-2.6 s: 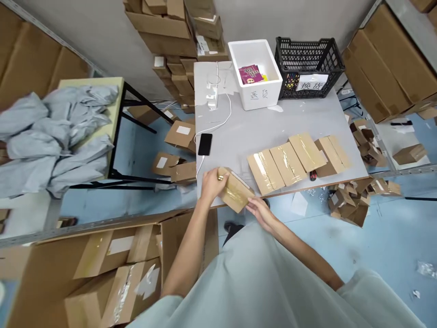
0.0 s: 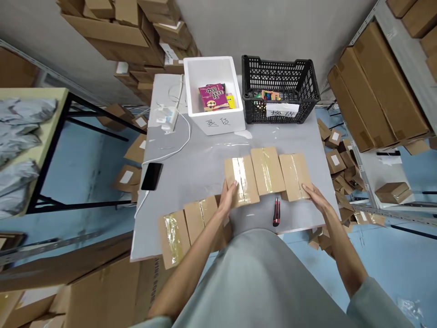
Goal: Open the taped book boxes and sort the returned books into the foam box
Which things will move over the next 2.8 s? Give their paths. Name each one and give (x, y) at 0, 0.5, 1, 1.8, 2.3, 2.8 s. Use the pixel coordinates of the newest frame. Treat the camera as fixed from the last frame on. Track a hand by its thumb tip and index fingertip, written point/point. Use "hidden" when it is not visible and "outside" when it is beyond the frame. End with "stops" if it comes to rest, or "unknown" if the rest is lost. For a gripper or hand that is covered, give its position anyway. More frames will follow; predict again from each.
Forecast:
small cardboard box with shiny yellow tape: (174, 238) (174, 238) (174, 238) (182, 234) (194, 180) (204, 155)
taped cardboard book box: (203, 221) (203, 221) (203, 221) (206, 227) (214, 178) (220, 148)
taped cardboard book box: (242, 180) (248, 146) stops
taped cardboard book box: (268, 169) (271, 137) stops
taped cardboard book box: (295, 176) (295, 146) stops
right hand: (303, 184)/(301, 180) (297, 157)/(299, 151) (298, 168)/(302, 164) (218, 240)/(224, 220) (221, 195)/(229, 181) (225, 164)/(228, 168)

